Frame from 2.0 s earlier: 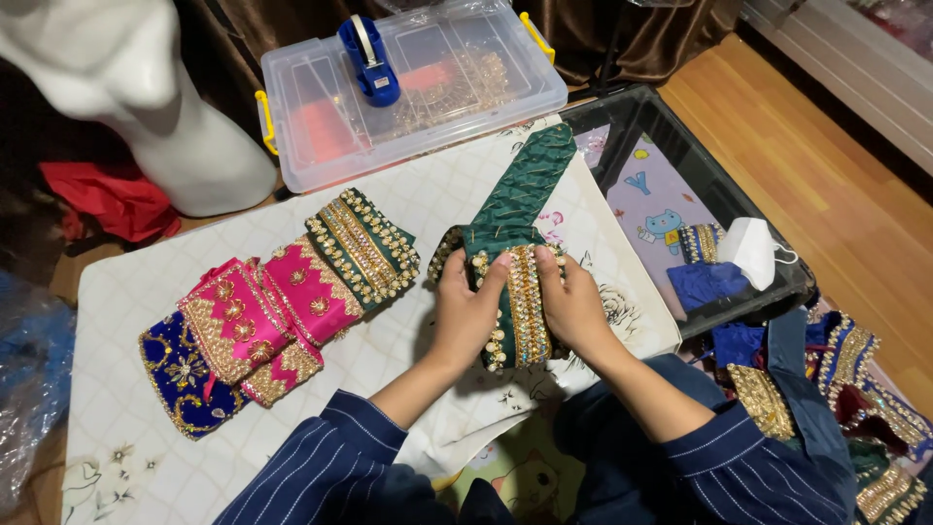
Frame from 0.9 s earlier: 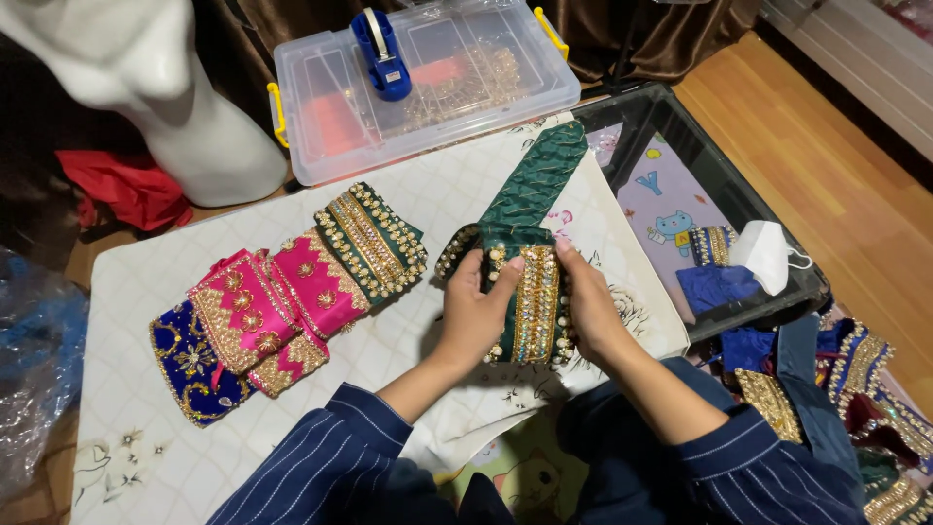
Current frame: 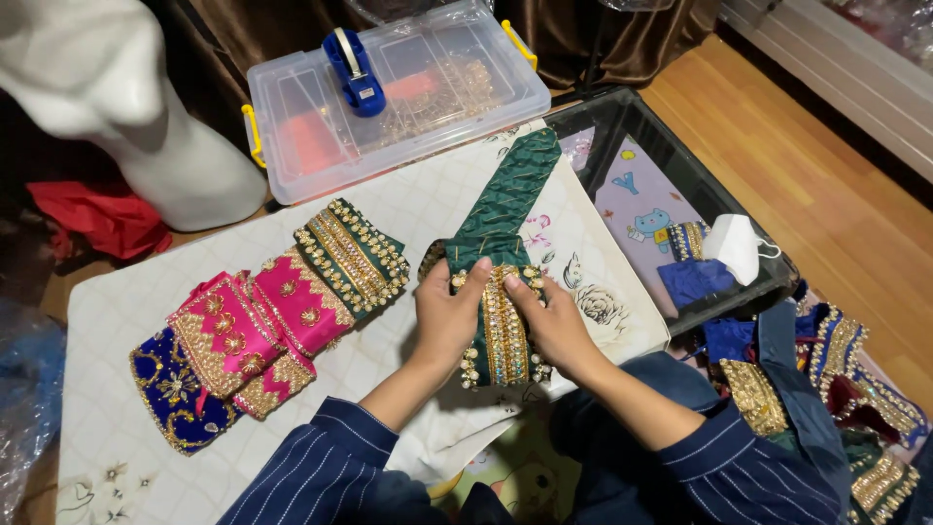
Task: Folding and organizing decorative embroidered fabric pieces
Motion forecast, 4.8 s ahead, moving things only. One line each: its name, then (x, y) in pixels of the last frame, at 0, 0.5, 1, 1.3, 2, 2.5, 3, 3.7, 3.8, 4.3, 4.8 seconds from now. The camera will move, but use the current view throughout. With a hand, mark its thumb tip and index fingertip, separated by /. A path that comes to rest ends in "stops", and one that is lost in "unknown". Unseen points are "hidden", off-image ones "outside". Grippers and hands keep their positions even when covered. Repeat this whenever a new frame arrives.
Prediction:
green belt with gold beaded trim: (500, 298) (524, 290) (524, 306) (537, 293) (523, 297) (525, 298) (516, 293) (521, 290) (516, 297) (507, 300) (522, 290)
left hand: (486, 258)/(485, 261) (517, 266)/(514, 261) (522, 296)/(516, 263) (530, 307)/(523, 267) (511, 290)/(504, 268) (509, 282)/(501, 270) (506, 273)/(498, 260) (495, 271)/(508, 284) (484, 260)/(499, 274) (475, 272)/(487, 278) (490, 265)/(498, 279)
right hand: (502, 280)/(508, 292) (539, 261)/(538, 271) (570, 242)/(544, 271) (563, 239)/(566, 223) (547, 257)/(532, 264) (547, 248)/(530, 246) (519, 258)/(520, 261) (532, 252)/(531, 258) (516, 267)/(520, 270) (522, 266)/(514, 277) (541, 254)/(530, 265)

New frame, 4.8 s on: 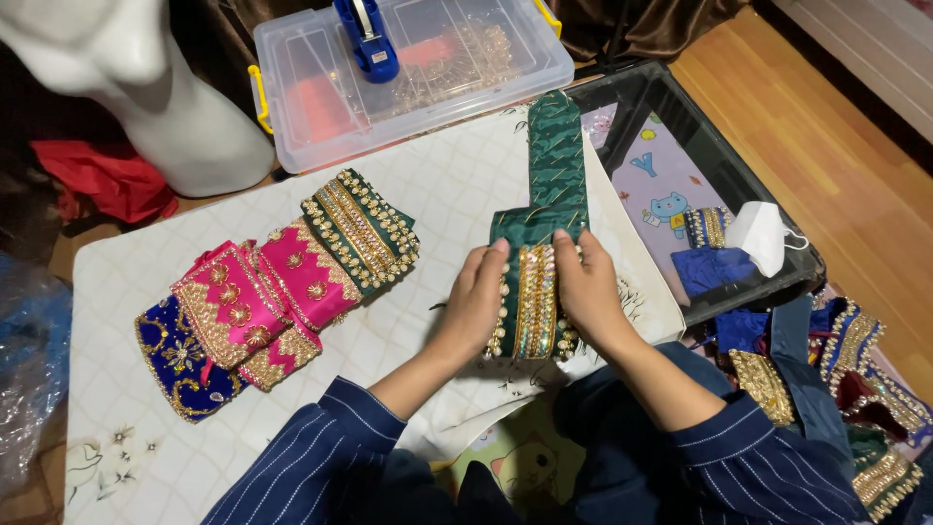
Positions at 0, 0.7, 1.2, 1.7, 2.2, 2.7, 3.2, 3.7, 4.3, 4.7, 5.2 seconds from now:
green belt with gold beaded trim: (535, 271) (516, 261) (522, 275) (523, 279) (518, 295) (532, 282) (535, 256) (527, 258) (529, 270) (518, 275) (522, 277)
left hand: (503, 245)/(510, 259) (489, 228)/(495, 254) (482, 239)/(501, 236) (496, 261)/(493, 230) (474, 248)/(480, 217) (478, 243)/(486, 223) (482, 227)/(508, 221) (533, 274)/(473, 222) (535, 259)/(501, 233) (522, 242)/(494, 241) (503, 236)/(490, 251)
right hand: (557, 234)/(544, 245) (533, 245)/(526, 280) (533, 258)/(542, 297) (578, 269)/(556, 219) (561, 288)/(520, 286) (552, 322)/(548, 290) (559, 262)/(555, 273) (558, 271)/(556, 288) (557, 228)/(544, 253) (550, 237)/(541, 275) (558, 240)/(543, 247)

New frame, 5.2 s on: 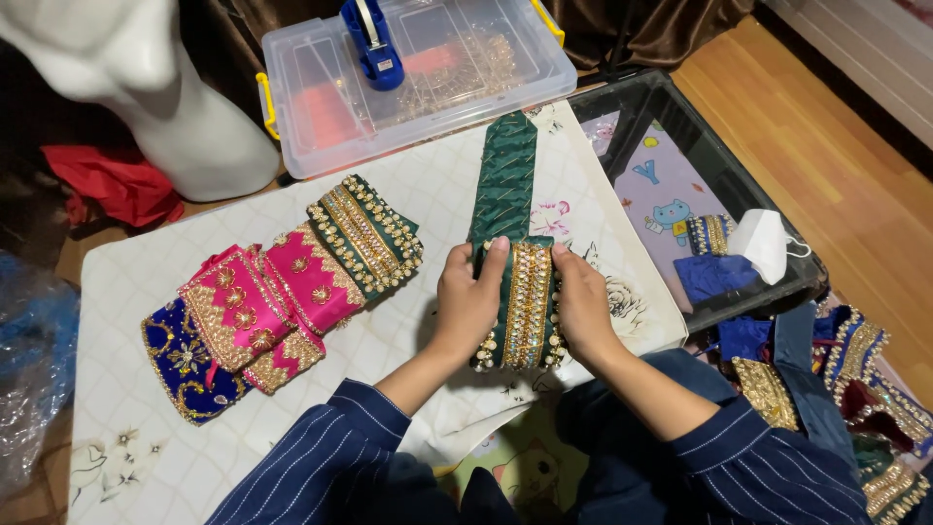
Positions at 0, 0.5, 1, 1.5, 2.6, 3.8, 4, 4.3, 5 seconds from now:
green belt with gold beaded trim: (523, 281) (530, 274) (534, 275) (522, 273) (518, 267) (534, 299) (528, 298) (529, 299) (536, 301)
left hand: (505, 240)/(492, 255) (557, 258)/(493, 237) (530, 254)/(502, 234) (533, 248)/(486, 232) (501, 309)/(495, 260) (510, 329)/(512, 277) (506, 337)/(498, 279) (502, 333)/(496, 282) (511, 336)/(516, 276)
right hand: (559, 245)/(544, 252) (561, 232)/(548, 244) (573, 227)/(558, 248) (545, 241)/(542, 262) (560, 283)/(595, 203) (565, 325)/(561, 285) (561, 320)/(565, 284) (562, 330)/(552, 280) (545, 337)/(542, 281)

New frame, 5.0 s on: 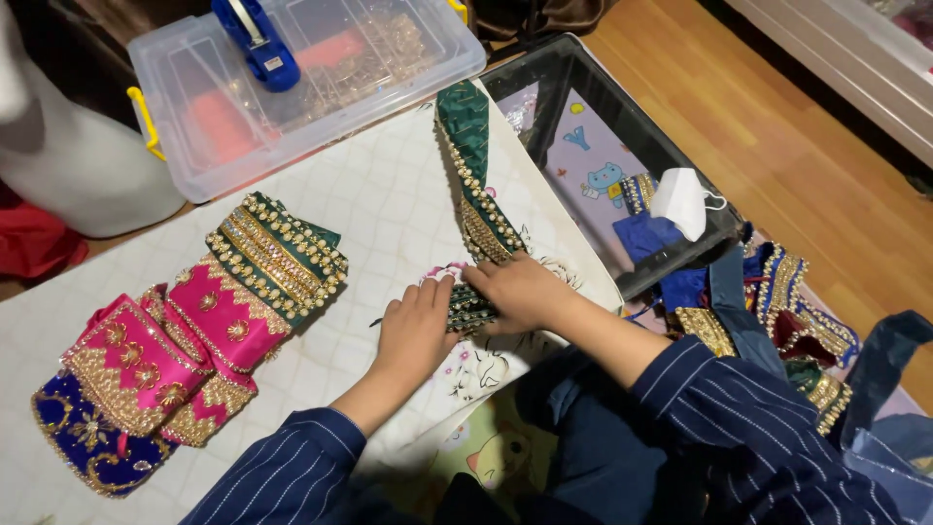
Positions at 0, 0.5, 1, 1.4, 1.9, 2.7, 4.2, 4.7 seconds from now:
left hand: (453, 337)/(447, 276) (448, 333)/(441, 282) (444, 333)/(436, 282) (477, 329)/(455, 265) (462, 323)/(447, 276) (442, 325)/(427, 279) (435, 332)/(425, 289) (456, 345)/(436, 297)
right hand: (486, 332)/(475, 276) (466, 330)/(471, 277) (499, 319)/(486, 278) (506, 303)/(499, 289) (497, 304)/(492, 282) (495, 314)/(477, 270) (499, 304)/(482, 263) (511, 294)/(487, 272)

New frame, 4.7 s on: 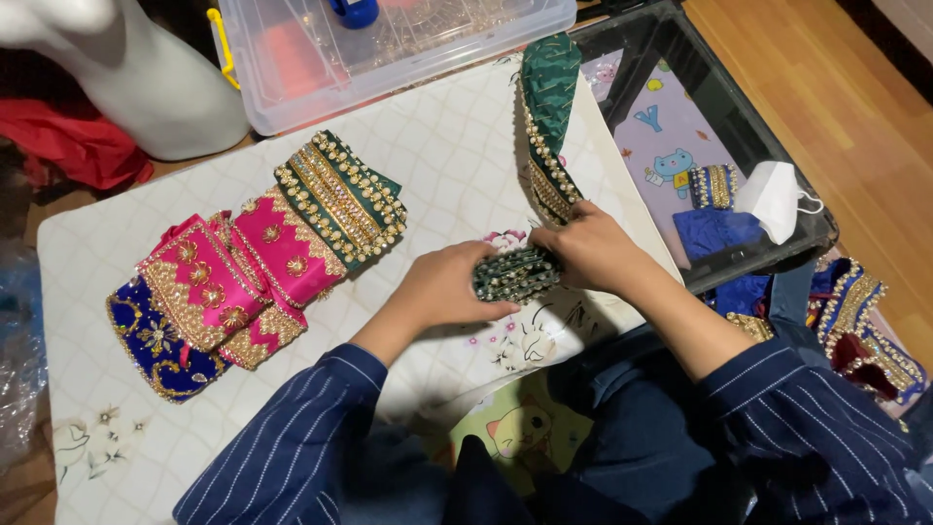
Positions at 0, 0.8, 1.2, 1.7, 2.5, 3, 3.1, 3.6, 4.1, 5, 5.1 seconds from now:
green belt with gold beaded trim: (519, 268) (507, 247) (496, 295) (508, 283) (521, 237) (513, 270) (512, 266) (518, 266) (507, 266) (492, 268) (490, 270)
left hand: (508, 310)/(493, 259) (494, 239)/(490, 244) (482, 221)/(502, 247) (466, 219)/(472, 202) (529, 263)/(489, 208) (484, 299)/(509, 238) (481, 297)/(505, 235) (493, 296)/(507, 237) (489, 300)/(475, 239) (483, 291)/(471, 233) (481, 297)/(469, 235)
right hand: (565, 269)/(544, 243) (568, 297)/(512, 223) (519, 314)/(502, 299) (538, 321)/(524, 276) (553, 251)/(551, 256) (556, 276)/(506, 223) (553, 272)/(519, 223) (536, 296)/(527, 241) (533, 289)/(521, 241) (499, 305)/(485, 227) (497, 302)/(486, 228)

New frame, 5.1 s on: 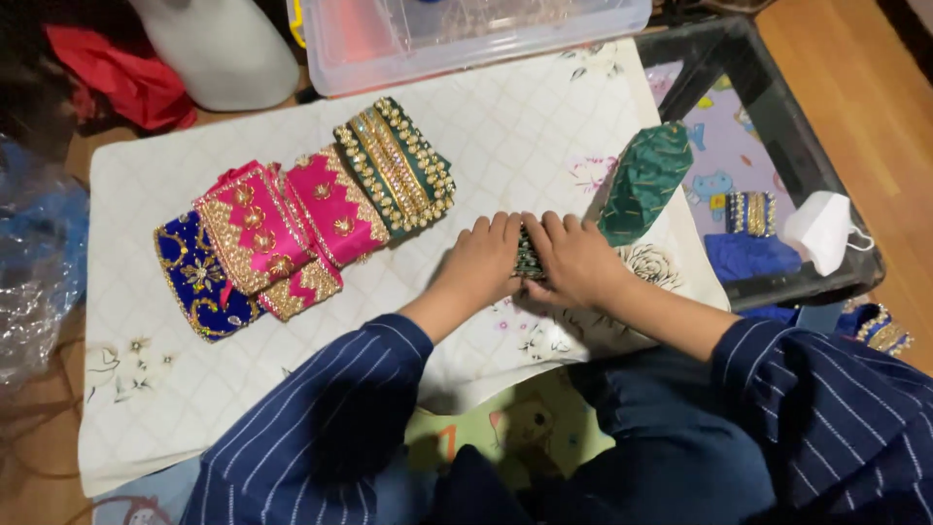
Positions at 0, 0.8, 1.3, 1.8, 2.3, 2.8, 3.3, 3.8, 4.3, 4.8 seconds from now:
green belt with gold beaded trim: (528, 254) (519, 255) (535, 252) (538, 248) (551, 247) (555, 246) (553, 240) (549, 243) (557, 214) (584, 240)
left hand: (514, 279)/(513, 215) (491, 280)/(501, 221) (513, 274)/(518, 217) (513, 270)/(521, 215) (515, 276)/(522, 215) (537, 281)/(527, 209) (530, 267)/(522, 206) (539, 241)/(501, 228) (554, 224)/(534, 243) (566, 278)/(583, 183)
right hand: (530, 286)/(531, 211) (548, 282)/(540, 228) (537, 297)/(529, 206) (540, 283)/(538, 211) (564, 285)/(549, 207) (591, 258)/(575, 226) (590, 246)/(582, 222) (598, 197)/(628, 197) (557, 224)/(568, 210) (630, 258)/(599, 211)

